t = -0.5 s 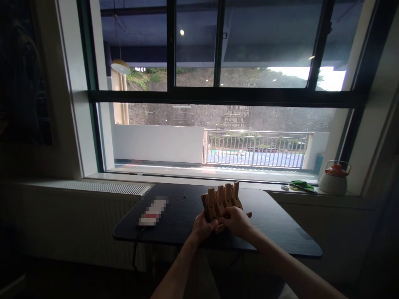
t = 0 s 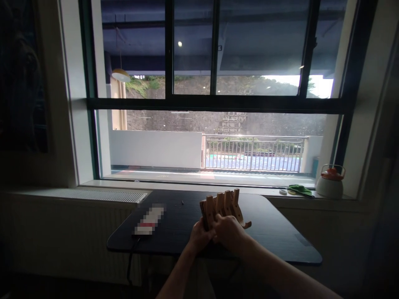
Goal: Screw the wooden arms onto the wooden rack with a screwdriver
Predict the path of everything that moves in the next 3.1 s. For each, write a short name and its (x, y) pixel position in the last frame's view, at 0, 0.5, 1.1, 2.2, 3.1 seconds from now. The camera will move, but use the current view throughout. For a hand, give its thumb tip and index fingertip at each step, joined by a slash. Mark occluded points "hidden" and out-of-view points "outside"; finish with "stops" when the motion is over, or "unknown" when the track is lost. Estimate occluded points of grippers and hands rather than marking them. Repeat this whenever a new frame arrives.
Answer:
right hand: (220, 234)/(218, 233) (220, 234)/(214, 232) (222, 232)/(219, 230) (226, 228)/(223, 229) (222, 238)/(219, 237)

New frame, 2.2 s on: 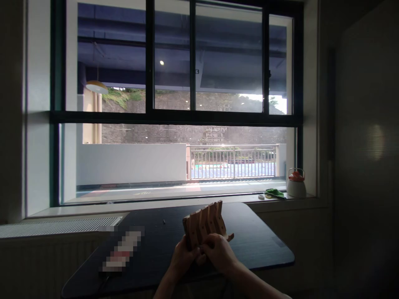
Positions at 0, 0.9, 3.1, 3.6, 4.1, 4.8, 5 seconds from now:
wooden rack with hook arms: (204, 226) (206, 225) hidden (209, 229) (209, 230) (201, 217) (201, 217)
black-handled screwdriver: hidden hidden hidden hidden (207, 258) (205, 236) (207, 237)
right hand: (207, 243)/(204, 245) (203, 255)/(201, 255) (208, 257)/(201, 261) (208, 255)/(204, 251) (211, 259)/(205, 257) (211, 240)/(204, 235) (208, 238)/(203, 233)

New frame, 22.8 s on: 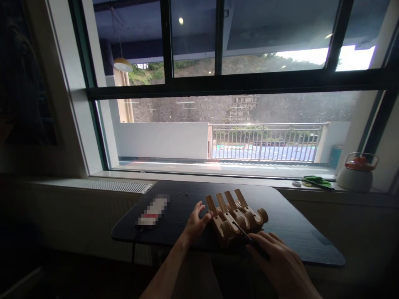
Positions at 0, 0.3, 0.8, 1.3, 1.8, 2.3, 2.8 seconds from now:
black-handled screwdriver: (251, 240) (241, 246) (224, 285) (229, 278) (238, 279) (242, 201) (225, 208)
left hand: (213, 215)/(204, 202) (228, 251)/(207, 208) (224, 243)/(213, 209) (224, 242)/(212, 209) (226, 244)/(212, 208) (220, 238)/(216, 230) (219, 236)/(220, 234)
right hand: (249, 244)/(247, 240) (239, 249)/(236, 242) (225, 264)/(213, 265) (226, 262)/(213, 260) (240, 262)/(222, 257) (246, 209)/(239, 202) (226, 203)/(227, 207)

